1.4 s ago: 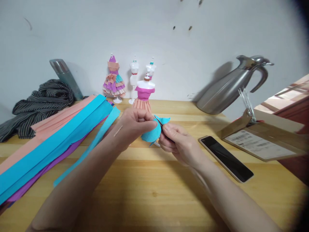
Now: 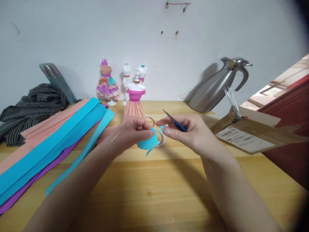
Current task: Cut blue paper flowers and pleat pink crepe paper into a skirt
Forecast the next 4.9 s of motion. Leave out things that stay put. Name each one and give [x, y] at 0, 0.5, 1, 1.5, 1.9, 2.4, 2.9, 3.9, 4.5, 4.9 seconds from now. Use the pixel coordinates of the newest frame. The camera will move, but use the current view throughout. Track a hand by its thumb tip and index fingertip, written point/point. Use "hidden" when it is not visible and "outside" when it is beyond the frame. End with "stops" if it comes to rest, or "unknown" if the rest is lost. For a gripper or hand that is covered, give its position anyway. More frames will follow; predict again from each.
blue paper flower: [149, 142] [149, 147] [156, 119] [153, 117] [151, 118] [147, 118] [145, 122] [147, 120] [132, 109] [134, 110]
blue-handled thread snips: [175, 122] [163, 128] [182, 108] [177, 113] [178, 114] [176, 116] [164, 118] [166, 116] [155, 128] [154, 129]
left hand: [158, 135]/[152, 136] [156, 139]/[151, 141] [148, 108]/[152, 116] [134, 102]/[152, 117] [158, 123]/[154, 125] [150, 122]/[149, 126] [148, 128]/[147, 131] [154, 129]/[151, 134] [139, 114]/[140, 117] [141, 116]/[141, 119]
right hand: [160, 131]/[159, 129] [155, 134]/[160, 140] [166, 113]/[170, 118] [162, 112]/[175, 127] [161, 114]/[168, 124] [162, 117]/[163, 125] [149, 128]/[154, 128] [157, 120]/[158, 128] [155, 123]/[153, 140] [152, 125]/[151, 141]

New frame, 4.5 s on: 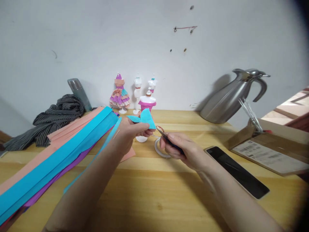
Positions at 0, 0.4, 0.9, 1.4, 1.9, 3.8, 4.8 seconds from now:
blue paper flower: [145, 119] [147, 120] [149, 123] [150, 125] [150, 124] stops
left hand: [152, 125]/[153, 127] [154, 126]/[153, 128] [155, 130]/[154, 133] [156, 133]/[154, 135] [155, 132]/[154, 135] [154, 131]/[154, 135] [154, 130]/[153, 136]

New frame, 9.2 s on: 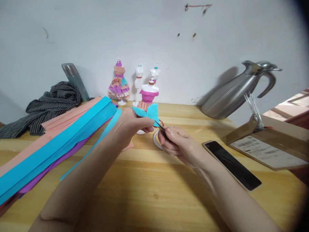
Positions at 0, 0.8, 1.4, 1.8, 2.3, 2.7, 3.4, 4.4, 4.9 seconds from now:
left hand: [155, 123]/[153, 128] [154, 122]/[153, 128] [154, 124]/[153, 129] [154, 124]/[153, 129] [155, 115]/[153, 124] [157, 120]/[155, 125] [154, 120]/[153, 124] [158, 123]/[157, 128] [157, 123]/[156, 127]

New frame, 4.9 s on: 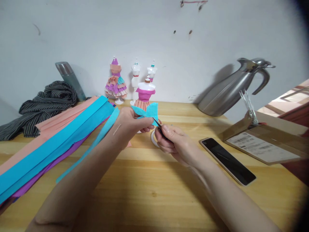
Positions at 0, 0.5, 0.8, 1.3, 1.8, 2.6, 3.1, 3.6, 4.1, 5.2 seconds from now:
blue paper flower: [149, 113] [149, 114] [149, 114] [150, 113] [151, 113] [151, 115] [150, 114] [155, 124] [159, 125] [151, 113]
blue-handled thread snips: [160, 127] [159, 128] [159, 128] [160, 127] [159, 127] [160, 128] [159, 129] [175, 120] [179, 119] [166, 129]
left hand: [154, 122]/[153, 126] [153, 123]/[152, 127] [153, 123]/[151, 127] [155, 117]/[152, 125] [153, 120]/[153, 125] [154, 122]/[153, 126] [153, 121]/[152, 126] [159, 131]/[157, 135] [163, 133]/[159, 137] [154, 117]/[152, 123]
right hand: [162, 124]/[161, 141] [160, 126]/[161, 143] [160, 126]/[162, 143] [162, 125]/[163, 142] [160, 125]/[159, 141] [161, 125]/[162, 143] [159, 126]/[161, 144] [164, 129]/[163, 129] [162, 125]/[174, 132] [167, 123]/[162, 139]

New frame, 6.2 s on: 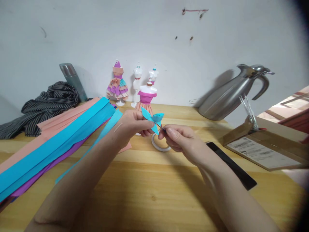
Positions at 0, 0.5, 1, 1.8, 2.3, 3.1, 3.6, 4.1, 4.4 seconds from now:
blue paper flower: [153, 121] [153, 120] [153, 120] [153, 122] [153, 122] [153, 121] [161, 133] [163, 133] [149, 141]
blue-handled thread snips: [163, 129] [162, 128] [162, 129] [162, 131] [164, 129] [167, 127] [175, 123] [177, 123] [161, 132]
left hand: [155, 126]/[154, 130] [155, 125]/[155, 129] [155, 127]/[154, 131] [155, 129]/[154, 132] [157, 117]/[154, 132] [154, 125]/[153, 130] [158, 136]/[156, 140] [160, 133]/[161, 135] [151, 141]/[146, 145]
right hand: [166, 127]/[162, 140] [166, 126]/[163, 141] [166, 128]/[163, 141] [165, 129]/[164, 144] [166, 128]/[165, 142] [171, 124]/[167, 139] [161, 131]/[164, 133] [165, 132]/[166, 134] [152, 141]/[156, 143]

